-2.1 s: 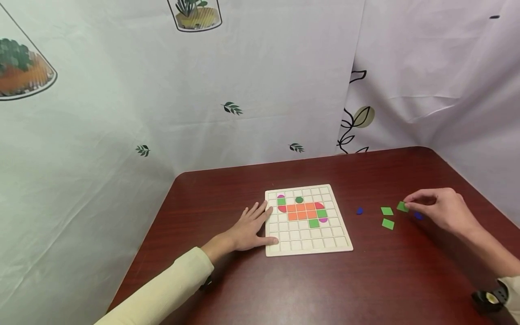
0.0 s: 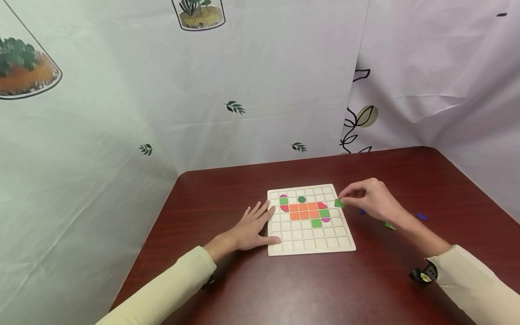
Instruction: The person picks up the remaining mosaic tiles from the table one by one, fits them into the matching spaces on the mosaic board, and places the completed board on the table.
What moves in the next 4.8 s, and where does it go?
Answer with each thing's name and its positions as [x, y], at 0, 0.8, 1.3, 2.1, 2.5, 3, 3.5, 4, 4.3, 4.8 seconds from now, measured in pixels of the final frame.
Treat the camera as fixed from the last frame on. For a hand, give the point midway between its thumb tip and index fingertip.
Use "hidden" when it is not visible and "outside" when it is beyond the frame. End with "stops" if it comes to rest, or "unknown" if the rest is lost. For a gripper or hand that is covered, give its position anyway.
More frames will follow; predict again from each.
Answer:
green square tile: [339, 203] [320, 225] [319, 230] stops
right hand: [341, 203] [319, 223] [315, 228] [315, 232] [315, 231] [318, 217] [326, 201] [342, 186] [352, 188] [362, 199]

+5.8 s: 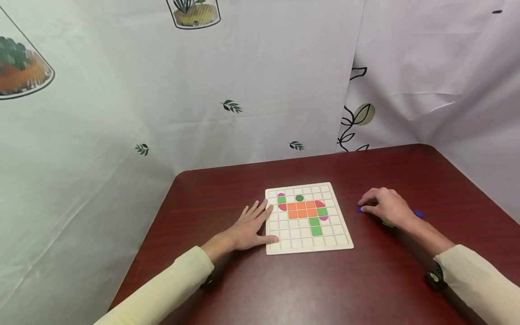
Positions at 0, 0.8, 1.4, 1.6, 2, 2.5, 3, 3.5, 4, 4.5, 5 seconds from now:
blue semicircle tile: [359, 209] [358, 212] [345, 195] [345, 195] [345, 195] [345, 195] [341, 190] [341, 191] [339, 191] [338, 193] [340, 184]
right hand: [359, 210] [361, 212] [362, 213] [362, 213] [359, 211] [348, 199] [343, 192] [341, 192] [340, 193] [341, 193] [341, 184]

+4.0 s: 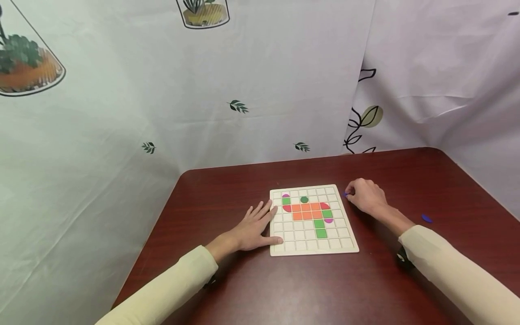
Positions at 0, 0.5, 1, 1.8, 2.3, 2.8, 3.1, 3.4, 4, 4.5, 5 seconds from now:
blue semicircle tile: [346, 194] [345, 196] [347, 187] [332, 193] [326, 217] [324, 238] stops
right hand: [346, 196] [347, 196] [347, 187] [335, 195] [326, 219] [323, 240] [322, 244] [322, 246] [321, 247] [321, 246] [324, 223]

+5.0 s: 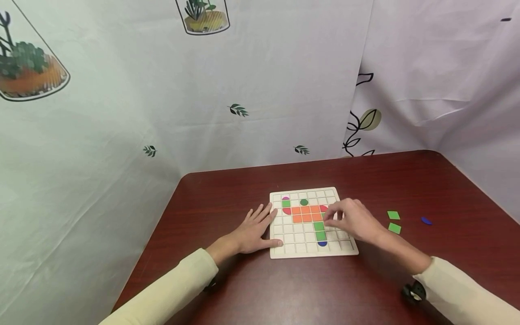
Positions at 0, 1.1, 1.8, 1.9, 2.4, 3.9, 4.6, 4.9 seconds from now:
green square tile: [393, 215] [393, 215] [393, 215] [393, 215] [393, 214] [393, 215] [379, 204] [366, 198]
right hand: [323, 225] [383, 182] [397, 210] [397, 211] [394, 215] [396, 214] [382, 204] [369, 198]

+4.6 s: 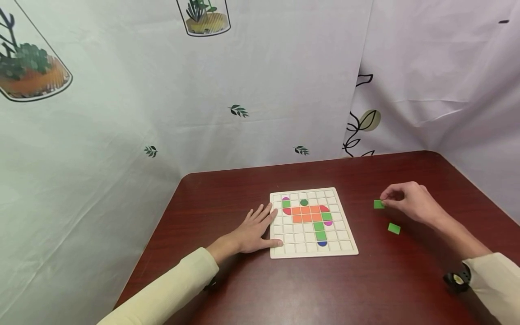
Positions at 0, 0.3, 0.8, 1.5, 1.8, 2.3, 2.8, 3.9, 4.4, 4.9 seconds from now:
green square tile: [379, 204] [366, 198] [330, 202] [303, 220] [300, 224] stops
right hand: [382, 204] [368, 199] [332, 202] [302, 219] [300, 223] [297, 226] [297, 228] [349, 212] [392, 225] [396, 232]

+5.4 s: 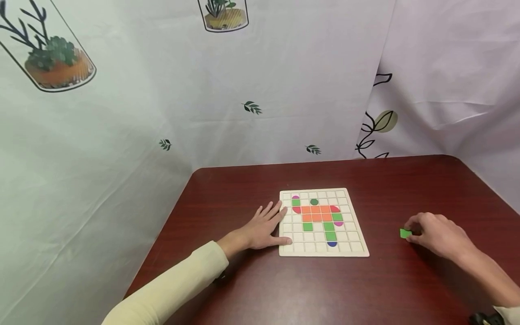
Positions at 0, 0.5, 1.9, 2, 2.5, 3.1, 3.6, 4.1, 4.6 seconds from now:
green square tile: [405, 234] [405, 233] [404, 234] [402, 234] [394, 226] [376, 213] [350, 211] [327, 217] [314, 226]
right hand: [410, 237] [409, 236] [408, 234] [406, 234] [396, 225] [376, 215] [350, 211] [326, 218] [312, 227]

